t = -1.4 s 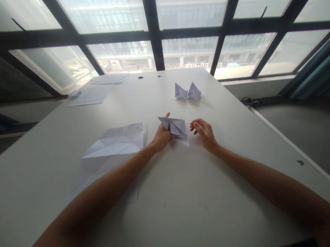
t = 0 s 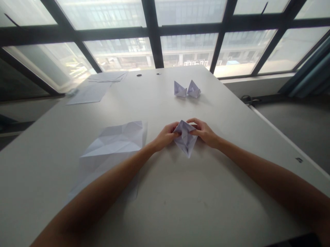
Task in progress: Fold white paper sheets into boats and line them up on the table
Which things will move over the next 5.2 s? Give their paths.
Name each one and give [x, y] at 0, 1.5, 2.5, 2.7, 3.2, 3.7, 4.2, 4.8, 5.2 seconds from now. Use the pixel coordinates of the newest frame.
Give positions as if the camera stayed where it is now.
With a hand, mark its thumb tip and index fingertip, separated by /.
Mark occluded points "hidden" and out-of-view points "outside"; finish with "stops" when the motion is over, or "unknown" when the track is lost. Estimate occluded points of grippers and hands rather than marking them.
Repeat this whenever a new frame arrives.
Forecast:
white paper boat: [185, 137] [185, 132] [184, 136] [187, 132] [186, 128] [182, 123] [169, 96] [165, 93] [163, 93]
left hand: [180, 136]/[186, 129] [180, 132]/[183, 130] [179, 122]/[182, 122] [182, 124]/[181, 116] [178, 127]/[180, 122] [176, 125]/[178, 119] [162, 117]/[163, 114] [169, 120]/[170, 114] [170, 122]/[174, 117]
right hand: [189, 134]/[186, 125] [190, 131]/[186, 126] [187, 130]/[189, 136] [190, 126]/[191, 132] [193, 122]/[193, 118] [185, 124]/[189, 130] [174, 95]/[176, 98] [168, 91]/[169, 91] [169, 82]/[171, 84]

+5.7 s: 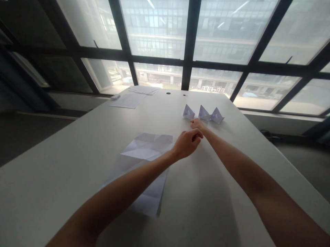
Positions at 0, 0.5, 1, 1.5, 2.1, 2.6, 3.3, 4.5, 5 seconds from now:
creased white paper sheet: [142, 161] [146, 170] [204, 170] [204, 170] [205, 169] [205, 169] [206, 169] [206, 168] [201, 163]
left hand: [197, 139]/[202, 140] [145, 173]/[152, 155] [207, 172]/[202, 151] [201, 169]/[199, 148] unknown
right hand: [186, 124]/[188, 122] [183, 143]/[176, 139] [204, 152]/[203, 143] [209, 151]/[209, 141] [208, 154]/[204, 142] [206, 156]/[205, 144] [211, 152]/[206, 142] [210, 155]/[207, 143] [205, 163]/[201, 150]

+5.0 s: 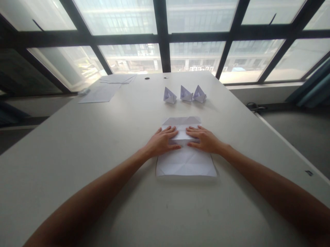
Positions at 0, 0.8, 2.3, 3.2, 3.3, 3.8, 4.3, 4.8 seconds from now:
creased white paper sheet: [185, 145] [180, 131] [184, 144] [188, 143] [184, 144] [185, 144] [189, 143] [189, 139]
left hand: [180, 147]/[179, 131] [167, 120]/[162, 113] [177, 142]/[171, 128] [182, 147]/[181, 132] stops
right hand: [189, 144]/[184, 133] [196, 125]/[201, 115] [193, 137]/[193, 126] [195, 132]/[191, 124] [188, 141]/[184, 129] [188, 139]/[189, 128] [199, 127]/[200, 118] [202, 122]/[204, 115]

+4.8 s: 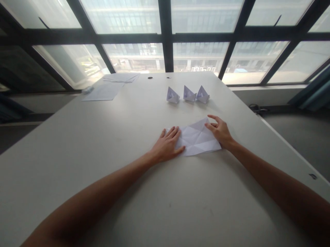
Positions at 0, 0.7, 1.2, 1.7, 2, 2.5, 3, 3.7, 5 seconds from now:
creased white paper sheet: [192, 139] [179, 142] [184, 143] [184, 143] [184, 143] [184, 143] [184, 143] hidden [184, 143]
left hand: [184, 147]/[181, 130] [174, 135]/[180, 125] [187, 147]/[185, 131] [187, 147]/[185, 131] unknown
right hand: [205, 123]/[207, 115] [187, 150]/[181, 141] [187, 146]/[185, 130] [187, 146]/[185, 131] [187, 146]/[185, 130] [190, 142]/[186, 130] [190, 154]/[186, 131] [195, 133]/[193, 125] [188, 142]/[187, 129]

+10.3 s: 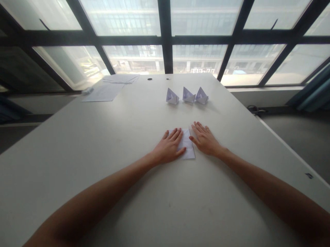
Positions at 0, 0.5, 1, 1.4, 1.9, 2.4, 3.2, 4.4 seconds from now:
right hand: [189, 137]/[191, 126] [188, 139]/[187, 128] [190, 152]/[186, 130] [191, 144]/[188, 127] [187, 144]/[184, 130] [187, 147]/[182, 131] [187, 145]/[182, 131] [186, 142]/[183, 129]

